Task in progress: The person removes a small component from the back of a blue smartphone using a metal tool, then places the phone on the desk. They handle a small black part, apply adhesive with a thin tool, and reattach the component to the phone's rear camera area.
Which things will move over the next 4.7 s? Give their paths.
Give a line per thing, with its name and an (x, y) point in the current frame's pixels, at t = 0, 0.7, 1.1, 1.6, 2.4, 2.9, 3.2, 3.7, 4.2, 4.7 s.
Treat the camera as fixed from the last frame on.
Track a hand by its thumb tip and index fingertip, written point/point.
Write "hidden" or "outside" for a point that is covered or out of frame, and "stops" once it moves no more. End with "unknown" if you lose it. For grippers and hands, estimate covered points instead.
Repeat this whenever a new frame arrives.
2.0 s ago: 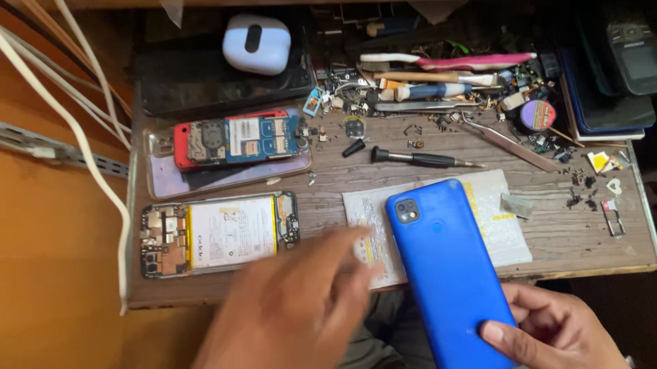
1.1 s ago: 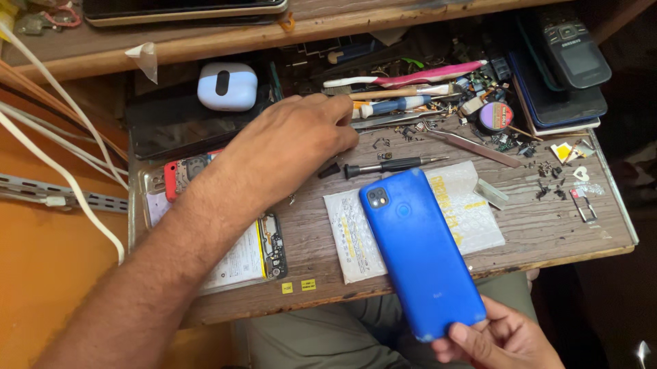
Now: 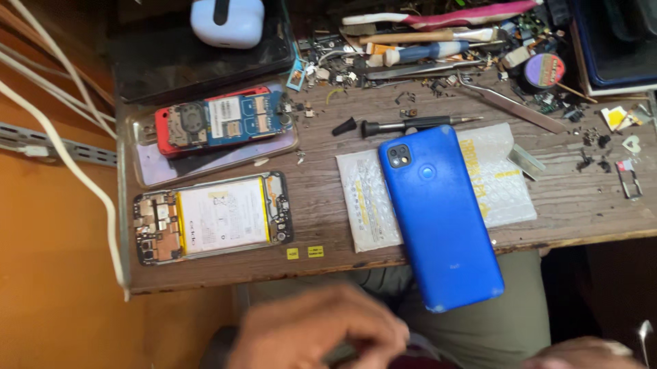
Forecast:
left hand: (382, 348)/(374, 347) outside/(416, 361) (389, 362)/(400, 364) outside outside/(405, 368) (395, 364)/(399, 361) (400, 361)/(394, 346) outside/(404, 357) outside/(411, 367) outside
right hand: (541, 345)/(543, 319) outside/(434, 346) (436, 368)/(430, 336) outside/(427, 351) outside/(436, 344) (423, 367)/(425, 353) outside/(409, 361) (424, 367)/(416, 367) outside outside

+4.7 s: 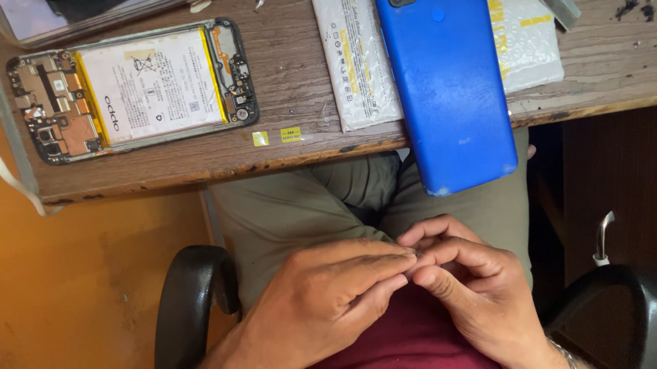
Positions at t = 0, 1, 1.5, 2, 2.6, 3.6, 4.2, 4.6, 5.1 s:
small black camera lens cover: (416, 255) (408, 258) (406, 260) (404, 257) (401, 261) hidden (407, 263) (401, 270) (405, 261)
left hand: (394, 288)/(407, 260) (394, 275)/(398, 262) (401, 272)/(391, 260) (399, 268)/(397, 248) (396, 263)/(398, 248) (387, 277)/(390, 257) (400, 271)/(395, 262) (388, 262)/(383, 262) (398, 262)/(390, 252)
right hand: (421, 274)/(412, 271) (422, 272)/(411, 269) (420, 270)/(419, 251) (412, 271)/(414, 256) (413, 271)/(410, 253) (421, 289)/(416, 261) (416, 271)/(407, 251) (408, 277)/(400, 257) (416, 267)/(409, 245)

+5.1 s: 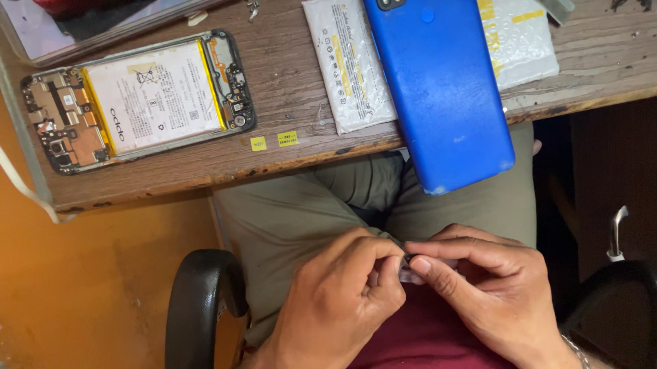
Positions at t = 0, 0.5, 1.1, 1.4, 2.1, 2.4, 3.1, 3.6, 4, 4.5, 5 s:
small black camera lens cover: (407, 261) (404, 267) (412, 255) (411, 259) (410, 263) (409, 262) (411, 271) (417, 270) (421, 272) (421, 264) (418, 256)
left hand: (399, 263)/(390, 253) (398, 263)/(388, 257) (402, 262)/(392, 249) (403, 263)/(394, 252) (396, 265)/(392, 258) (402, 272)/(394, 259) (402, 272)/(401, 270) (413, 280)/(410, 281) (401, 265)/(412, 275) (405, 275)/(411, 272) (408, 265)/(410, 260)
right hand: (419, 268)/(411, 246) (415, 270)/(407, 251) (426, 262)/(421, 243) (422, 267)/(421, 245) (423, 269)/(421, 249) (424, 270)/(418, 249) (427, 271)/(416, 255) (430, 271)/(416, 260) (433, 268)/(416, 261) (434, 263)/(422, 248) (426, 271)/(413, 241)

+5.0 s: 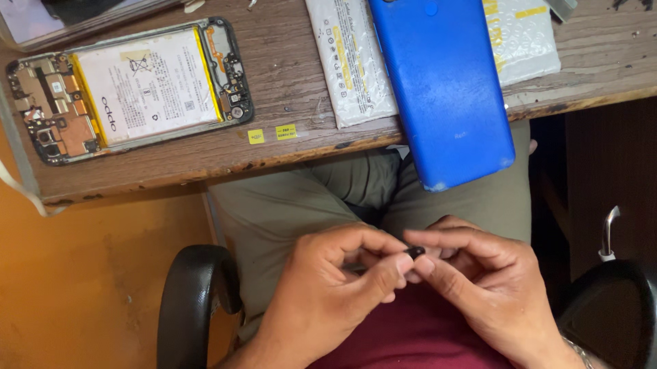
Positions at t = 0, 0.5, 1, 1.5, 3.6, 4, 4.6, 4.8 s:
small black camera lens cover: (414, 252) (406, 242) (398, 246) (394, 244) hidden hidden (414, 229) (412, 230)
left hand: (404, 261)/(406, 256) (397, 251)/(394, 243) (401, 258)/(405, 233) (398, 252)/(395, 233) unknown
right hand: (421, 267)/(409, 238) (423, 260)/(413, 258) (425, 254)/(413, 272) (424, 256)/(410, 259) unknown

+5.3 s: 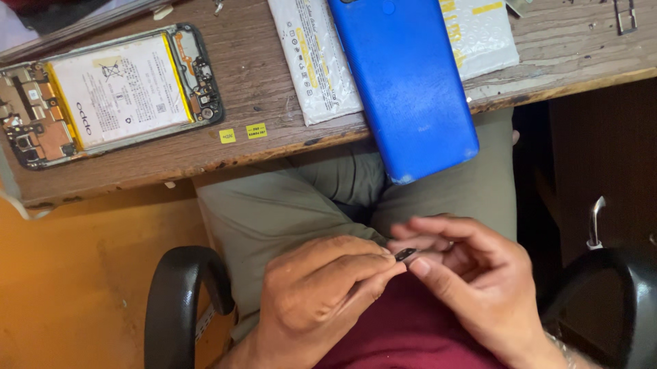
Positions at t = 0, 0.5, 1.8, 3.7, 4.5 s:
small black camera lens cover: (404, 254) (402, 259) (343, 255) hidden (366, 264)
thin metal razor blade: (518, 5) (518, 5) outside (562, 258) (419, 259)
left hand: (395, 269)/(385, 262) (394, 271)/(384, 263) (333, 265)/(328, 248) unknown
right hand: (419, 263)/(417, 226) (411, 268)/(417, 248) (509, 0)/outside (545, 258)/(556, 238) (408, 268)/(405, 242)

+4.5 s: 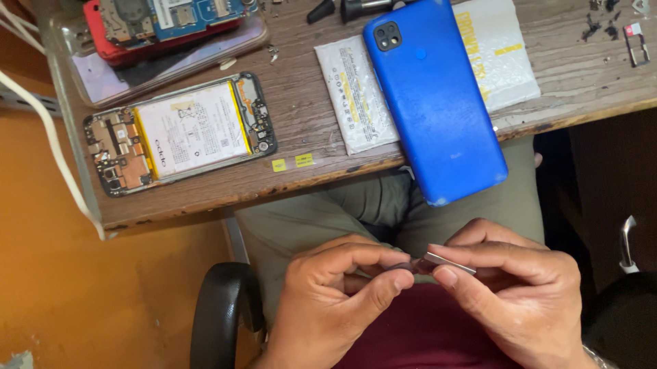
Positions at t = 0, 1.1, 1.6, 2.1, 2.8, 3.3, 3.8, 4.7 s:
thin metal razor blade: (450, 263) (449, 266) (448, 266) (443, 278) (445, 273) (450, 281) (446, 282) (438, 295)
right hand: (440, 272)/(436, 249) (440, 276)/(436, 253) (440, 276)/(436, 253) (437, 283)/(441, 253) (435, 279)/(436, 254) (438, 285)/(436, 263) (434, 283)/(435, 265) (422, 284)/(442, 270)

